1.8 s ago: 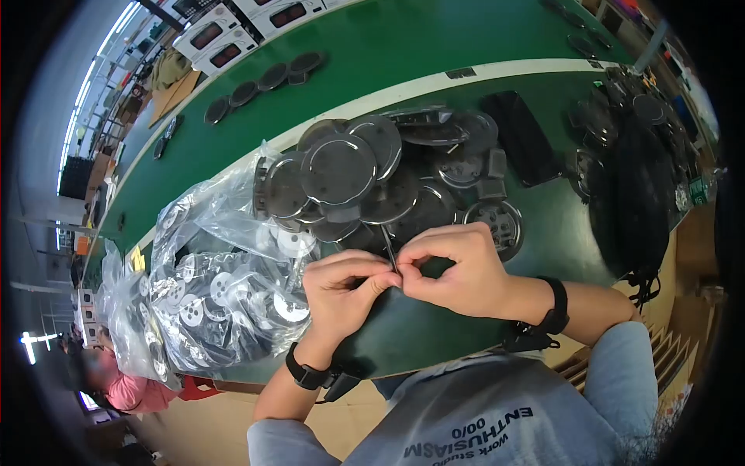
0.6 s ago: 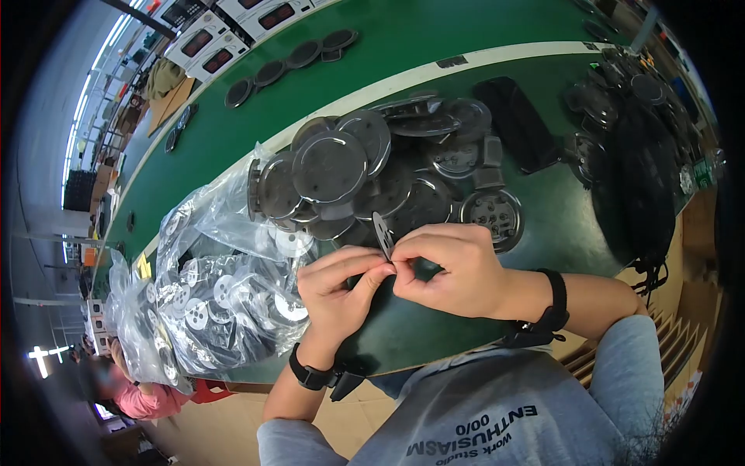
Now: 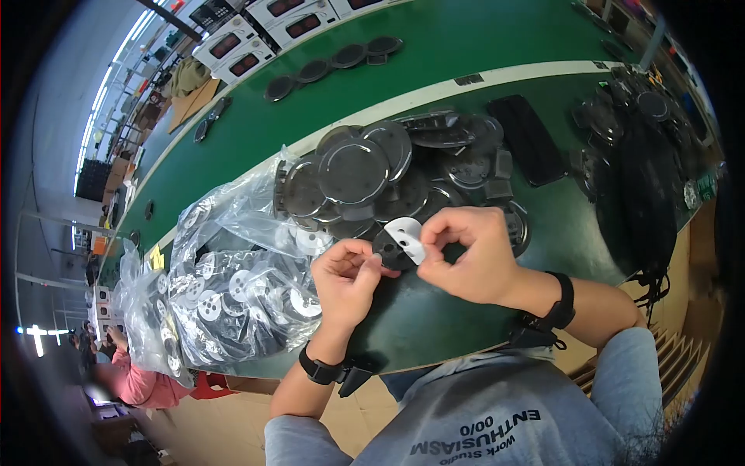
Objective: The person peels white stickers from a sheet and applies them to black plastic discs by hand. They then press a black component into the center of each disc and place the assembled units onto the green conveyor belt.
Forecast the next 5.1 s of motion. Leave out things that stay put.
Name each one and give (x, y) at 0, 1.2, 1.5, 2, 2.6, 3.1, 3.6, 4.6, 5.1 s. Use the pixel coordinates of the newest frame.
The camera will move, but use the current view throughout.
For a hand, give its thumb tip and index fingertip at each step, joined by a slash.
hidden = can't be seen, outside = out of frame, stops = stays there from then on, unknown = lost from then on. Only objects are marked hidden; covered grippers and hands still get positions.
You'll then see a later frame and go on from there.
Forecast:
black round adhesive pad: (392, 248) (337, 261) (320, 109) (339, 86) (458, 221) (447, 462) outside (283, 252) (290, 246)
white sticker backing with holes: (406, 238) (423, 275) stops
black plastic disc: (218, 110) (218, 110) (241, 82) (303, 105) (301, 68) (346, 267) (263, 392) (317, 255) (292, 258)
left hand: (373, 255)/(374, 255) (304, 240)/(303, 229) (246, 95)/(239, 90) (284, 89)/(270, 76) (297, 70)/(296, 59) (329, 262)/(327, 218) (275, 410)/(228, 344) (395, 278)/(376, 222) (397, 279)/(372, 223)
right hand: (426, 253)/(432, 244) (456, 253)/(431, 215) (450, 239)/(426, 219) (451, 219)/(421, 206) (443, 251)/(415, 217) (458, 294)/(437, 245) (478, 303)/(440, 249) (431, 234)/(412, 211) (429, 236)/(412, 208)

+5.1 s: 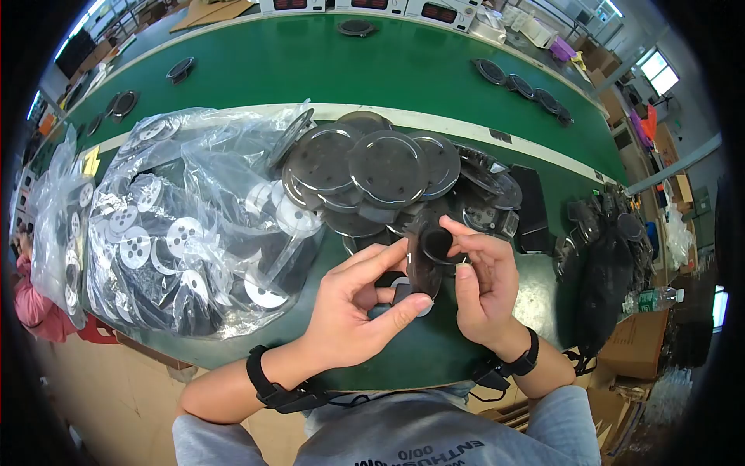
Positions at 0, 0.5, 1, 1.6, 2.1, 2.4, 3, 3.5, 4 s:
black round adhesive pad: (436, 243) (436, 247) (418, 260) (457, 215) (641, 133) stops
black plastic disc: (424, 259) (427, 256) (416, 258) (455, 217) (641, 134) stops
black round adhesive pad: hidden hidden hidden hidden hidden (146, 173) (454, 253) (444, 246) (443, 246)
left hand: (423, 302)/(417, 235) (421, 300)/(419, 234) (411, 290)/(406, 240) (357, 239)/(370, 219) (164, 188)/(157, 183) (150, 181)/(147, 169) (427, 273)/(430, 256) (426, 279)/(431, 266) (431, 278)/(431, 265)
right hand: (458, 268)/(462, 236) (450, 275)/(461, 241) (431, 293)/(440, 260) (487, 245)/(488, 232) (484, 259)/(477, 208) (469, 275)/(464, 227) (461, 280)/(470, 261) (455, 280)/(462, 266) (458, 282)/(461, 268)

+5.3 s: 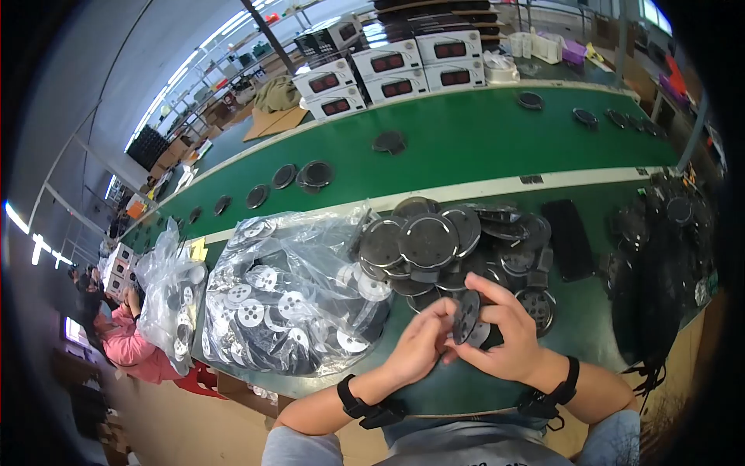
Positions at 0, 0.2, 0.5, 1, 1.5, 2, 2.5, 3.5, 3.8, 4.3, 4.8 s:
black round adhesive pad: (466, 316) (479, 320) (486, 299) (481, 296) (474, 306) (473, 300) (483, 283) (480, 277) (479, 276) (474, 286) (465, 287)
black plastic disc: (360, 233) (360, 233) (360, 233) (360, 233) (363, 238) (314, 215) (442, 276) (456, 287) stops
black plastic disc: (315, 175) (315, 175) (315, 175) (376, 150) (441, 164) stops
left hand: (448, 320)/(457, 319) (458, 329)/(464, 337) (403, 315)/(401, 311) (339, 182)/(340, 165) (361, 244)/(368, 209) (306, 206)/(305, 204) (429, 293)/(424, 251) (460, 329)/(444, 269) (461, 328)/(447, 271) (460, 333)/(451, 272) (455, 320)/(445, 270)
right hand: (457, 341)/(472, 313) (461, 346)/(487, 311) (474, 332)/(496, 277) (471, 328)/(490, 276) (467, 337)/(482, 288) (466, 335)/(477, 288) (479, 322)/(491, 278) (471, 314)/(488, 265) (469, 312)/(487, 265) (462, 321)/(475, 279) (465, 317)/(472, 280)

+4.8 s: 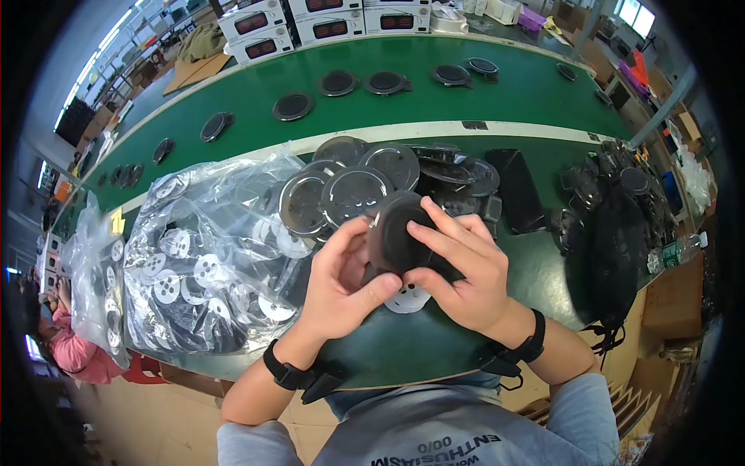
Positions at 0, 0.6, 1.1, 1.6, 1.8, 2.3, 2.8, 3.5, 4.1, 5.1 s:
black round adhesive pad: (406, 238) (404, 260) (595, 114) stops
black plastic disc: (400, 236) (403, 259) (594, 115) stops
white sticker backing with holes: hidden hidden hidden (170, 216) (320, 226) (412, 243) stops
left hand: (399, 279)/(382, 217) (384, 255)/(392, 230) (181, 225)/(183, 220) (168, 211)/(165, 208) (290, 227)/(284, 221) (399, 281)/(396, 262) (405, 282)/(400, 270) stops
right hand: (409, 274)/(417, 229) (428, 250)/(427, 250) (478, 207)/(477, 157) (439, 246)/(433, 215) (428, 279)/(425, 268) (422, 273)/(427, 255) (423, 277)/(425, 265) stops

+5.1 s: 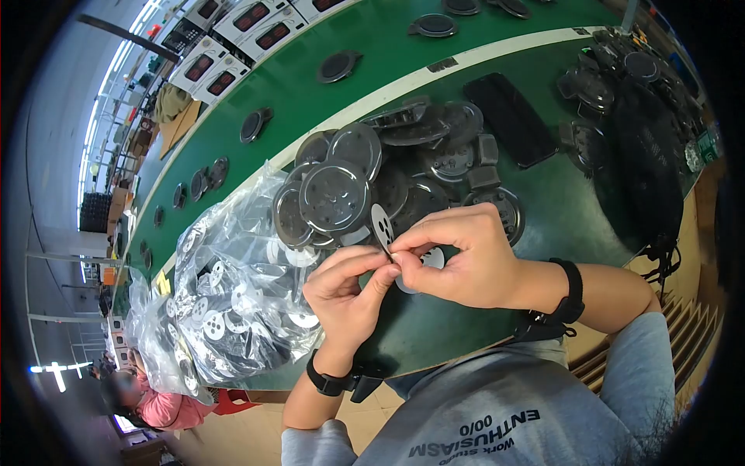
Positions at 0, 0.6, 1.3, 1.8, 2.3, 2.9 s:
black round adhesive pad: (380, 232) (389, 231) (401, 240) (384, 238) (333, 246) (380, 311)
white sticker backing with holes: (383, 230) (392, 230) (404, 238) (388, 236) (388, 268) hidden
left hand: (395, 270)/(384, 253) (394, 270)/(384, 253) (393, 269)/(385, 256) (370, 261)/(360, 254) (303, 252)/(302, 251) (370, 313)/(359, 290)
right hand: (407, 257)/(404, 251) (409, 258)/(409, 251) (408, 267)/(417, 255) (390, 267)/(397, 252) (396, 252)/(412, 253) (398, 331)/(395, 311)

